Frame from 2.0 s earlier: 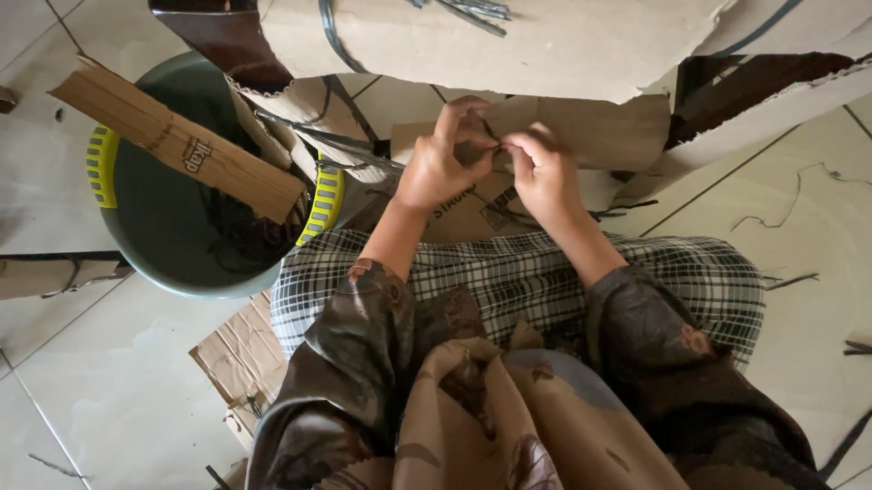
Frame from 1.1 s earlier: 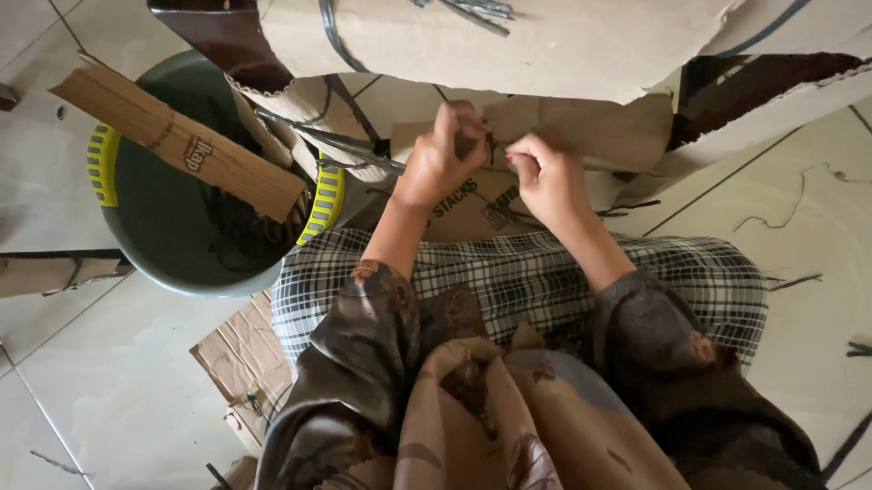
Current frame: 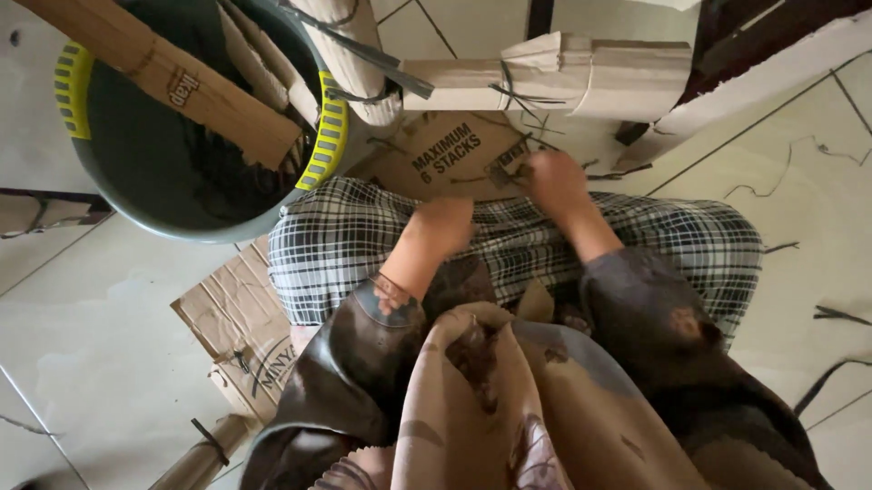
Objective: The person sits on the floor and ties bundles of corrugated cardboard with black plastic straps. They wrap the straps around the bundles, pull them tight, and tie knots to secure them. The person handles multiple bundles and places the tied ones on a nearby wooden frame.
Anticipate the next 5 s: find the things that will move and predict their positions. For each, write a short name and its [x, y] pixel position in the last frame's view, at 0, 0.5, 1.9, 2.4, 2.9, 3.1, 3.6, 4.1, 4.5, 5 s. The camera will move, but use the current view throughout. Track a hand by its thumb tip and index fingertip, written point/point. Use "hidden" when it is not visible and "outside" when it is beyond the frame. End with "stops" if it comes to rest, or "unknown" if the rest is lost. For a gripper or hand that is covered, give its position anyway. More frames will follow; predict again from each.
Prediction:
black plastic strap: [501, 176] [468, 102] [432, 102] [427, 117] [426, 124] [425, 121] [429, 106] [454, 104] [449, 94] [440, 96]
left hand: [474, 223]/[463, 223] [472, 154]/[480, 157] [445, 131]/[443, 129] [435, 136]/[430, 146] [420, 152]/[426, 147] [422, 148]/[429, 139] [419, 113]/[429, 95] [430, 88]/[426, 104] [420, 94]/[423, 98] [421, 99]/[422, 96]
right hand: [523, 174]/[529, 178] [465, 72]/[460, 89] [438, 81]/[442, 95] [424, 90]/[417, 90] [419, 111]/[419, 114] [425, 113]/[415, 113] [442, 106]/[418, 98] [442, 106]/[445, 107] [458, 98]/[449, 108] [435, 89]/[439, 101]

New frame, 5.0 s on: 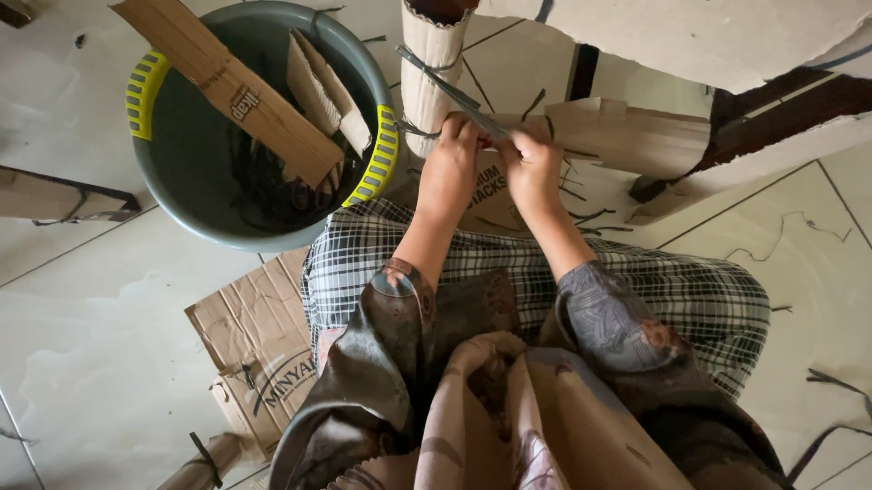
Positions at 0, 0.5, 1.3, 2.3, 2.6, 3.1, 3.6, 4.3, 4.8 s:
black plastic strap: [496, 139] [487, 143] [473, 142] [494, 142] [491, 142] [480, 132] [480, 134] [480, 137] [485, 145]
left hand: [477, 139]/[476, 137] [482, 152]/[477, 139] [454, 141]/[469, 147] [489, 149]/[483, 146] [488, 146]/[476, 135] [475, 142]/[468, 117] [476, 152]/[462, 116] [472, 152]/[468, 125] [473, 131]/[467, 136]
right hand: [493, 132]/[496, 143] [484, 141]/[489, 146] [483, 161]/[480, 158] [514, 144]/[516, 105] [489, 141]/[516, 89] [479, 136]/[488, 138] [486, 139]/[483, 139] [485, 151]/[480, 143] [492, 157]/[485, 149]

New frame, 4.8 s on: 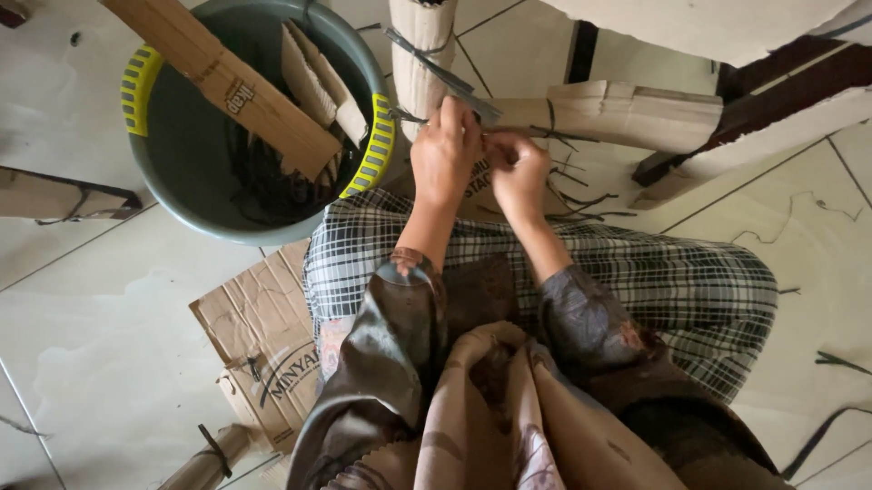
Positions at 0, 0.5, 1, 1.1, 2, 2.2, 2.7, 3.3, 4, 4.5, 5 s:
black plastic strap: [484, 132] [477, 122] [483, 113] stops
black plastic strap: hidden hidden [540, 212] [530, 215] [527, 204] [542, 210] [650, 154] [650, 128] [672, 107] [665, 142] [662, 138]
left hand: [471, 119]/[464, 123] [464, 130]/[461, 119] [526, 267]/[537, 260] [525, 267]/[535, 262] [524, 268]/[521, 269] [518, 259]/[508, 254] [627, 211]/[616, 220] [625, 176]/[624, 182] [670, 107]/[672, 105] [684, 119]/[654, 122] [690, 139]/[641, 120]
right hand: [490, 144]/[483, 137] [499, 180]/[505, 159] [570, 213]/[570, 210] [556, 206]/[558, 203] [533, 214]/[535, 203] [553, 215]/[557, 207] [641, 156]/[646, 155] [664, 117]/[665, 111] [643, 134]/[663, 104] [651, 155]/[676, 132] [646, 187]/[657, 180]

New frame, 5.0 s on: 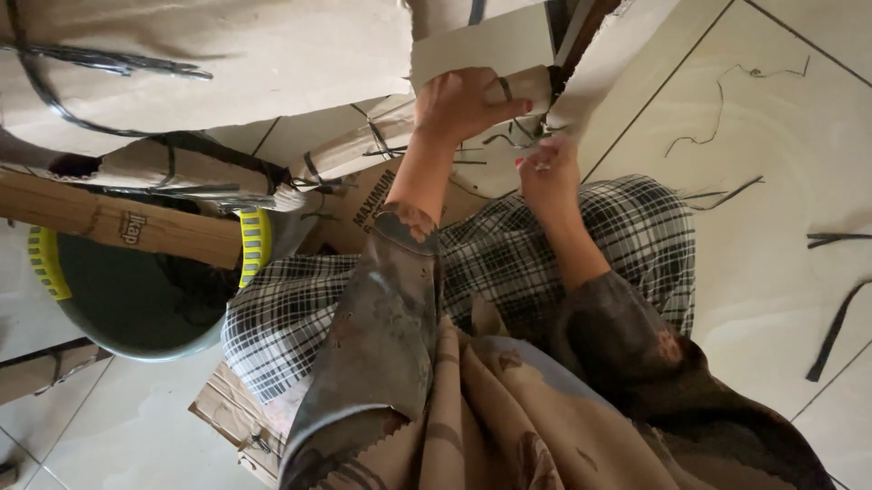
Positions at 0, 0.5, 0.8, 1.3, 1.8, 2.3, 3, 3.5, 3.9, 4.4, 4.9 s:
black plastic strap: [511, 112] [511, 116] [514, 123] [516, 119] [512, 119] [523, 125] [517, 116] [518, 89] [512, 94] [501, 95] [496, 106]
left hand: [532, 106]/[489, 99] [524, 104]/[484, 105] [526, 107]/[490, 97] [497, 117]/[512, 72] [478, 93]/[506, 61] [511, 111]/[522, 104] [507, 102]/[517, 101] [515, 112]/[510, 108] [504, 106]/[506, 104] [502, 98]/[499, 83] [497, 100]/[488, 87]
right hand: [531, 158]/[542, 143] [492, 130]/[497, 126] [505, 141]/[513, 162] [518, 156]/[529, 170] [517, 150]/[536, 166] [527, 137]/[545, 157] [538, 163]/[528, 175] [517, 98]/[512, 82] [513, 114]/[513, 92] [507, 113]/[506, 110] [507, 119]/[501, 119]

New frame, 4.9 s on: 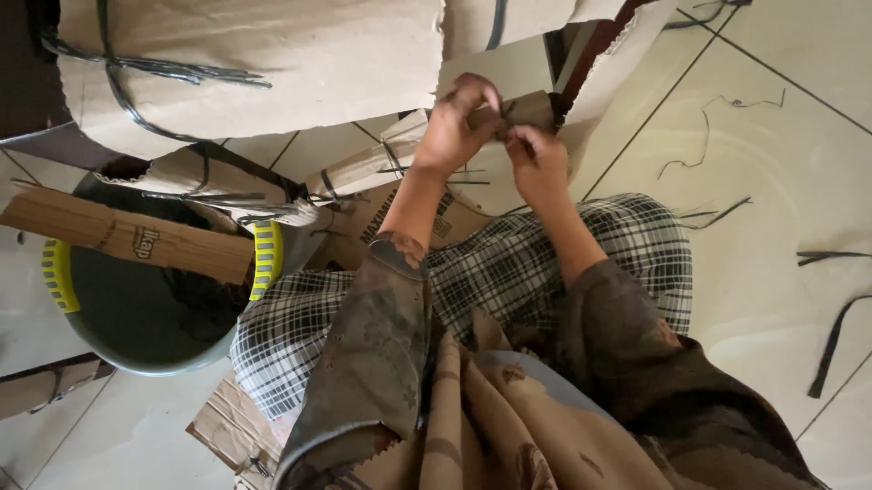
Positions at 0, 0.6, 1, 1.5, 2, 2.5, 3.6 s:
black plastic strap: [503, 125] [508, 124] [510, 133] [514, 125] [530, 119] [514, 101] [519, 113]
left hand: [504, 120]/[496, 107] [490, 94]/[500, 107] [491, 86]/[498, 100] [511, 111]/[509, 108] [519, 123]/[523, 119] [516, 122]/[520, 120] [507, 130]/[507, 85]
right hand: [512, 138]/[506, 138] [524, 141]/[519, 145] [529, 183]/[529, 172] [518, 171]/[524, 174] [532, 136]/[528, 139] [513, 119]/[521, 108] [518, 126]/[513, 126]

